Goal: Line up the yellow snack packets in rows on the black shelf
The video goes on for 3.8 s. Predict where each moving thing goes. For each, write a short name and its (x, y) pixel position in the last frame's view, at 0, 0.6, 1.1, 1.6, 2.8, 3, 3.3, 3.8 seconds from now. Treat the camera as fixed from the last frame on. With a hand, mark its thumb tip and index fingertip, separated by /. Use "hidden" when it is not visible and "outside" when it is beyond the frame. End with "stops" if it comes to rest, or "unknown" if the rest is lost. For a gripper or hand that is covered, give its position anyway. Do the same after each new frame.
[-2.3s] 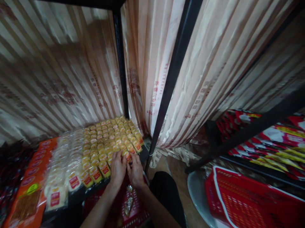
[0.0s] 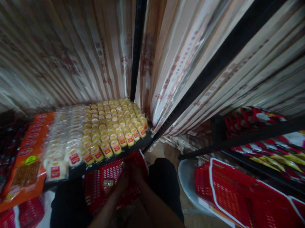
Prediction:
yellow snack packet with red label: hidden hidden hidden (128, 166) (125, 148) (124, 146) stops

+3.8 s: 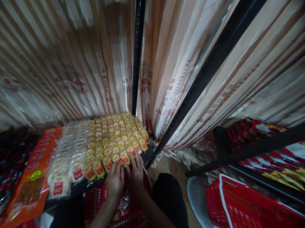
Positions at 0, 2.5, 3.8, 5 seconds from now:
yellow snack packet with red label: hidden (126, 187) (143, 155) (139, 150)
left hand: (122, 169)/(123, 162) (129, 190)/(130, 186) (144, 159)/(144, 159) (141, 161)/(141, 154)
right hand: (127, 165)/(131, 154) (129, 182)/(126, 190) (147, 164)/(146, 152) (143, 158)/(142, 152)

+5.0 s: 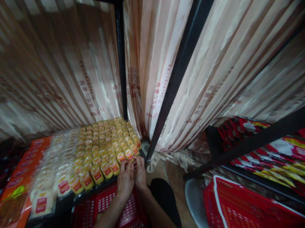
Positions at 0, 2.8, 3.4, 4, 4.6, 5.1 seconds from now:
yellow snack packet with red label: hidden (117, 199) (127, 183) (132, 154) (138, 144) (139, 146)
left hand: (131, 168)/(132, 161) (121, 204)/(122, 197) (128, 183)/(126, 180) (133, 154)/(129, 150) (139, 144)/(137, 141) (140, 145)/(137, 144)
right hand: (134, 164)/(132, 158) (121, 201)/(117, 196) (131, 184)/(126, 179) (136, 174)/(139, 159) (127, 166)/(131, 154) (124, 165)/(130, 153)

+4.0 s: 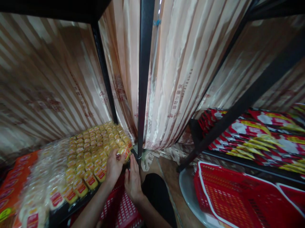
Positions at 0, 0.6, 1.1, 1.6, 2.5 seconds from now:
yellow snack packet with red label: (123, 153) (128, 144) (130, 145) stops
left hand: (123, 153)/(120, 151) (129, 144)/(127, 141) (131, 144)/(127, 144) (130, 145)/(127, 145) (127, 145)/(128, 143)
right hand: (128, 172)/(130, 157) (120, 166)/(123, 154) (117, 166)/(121, 154) (124, 163)/(130, 152) (128, 159)/(131, 149)

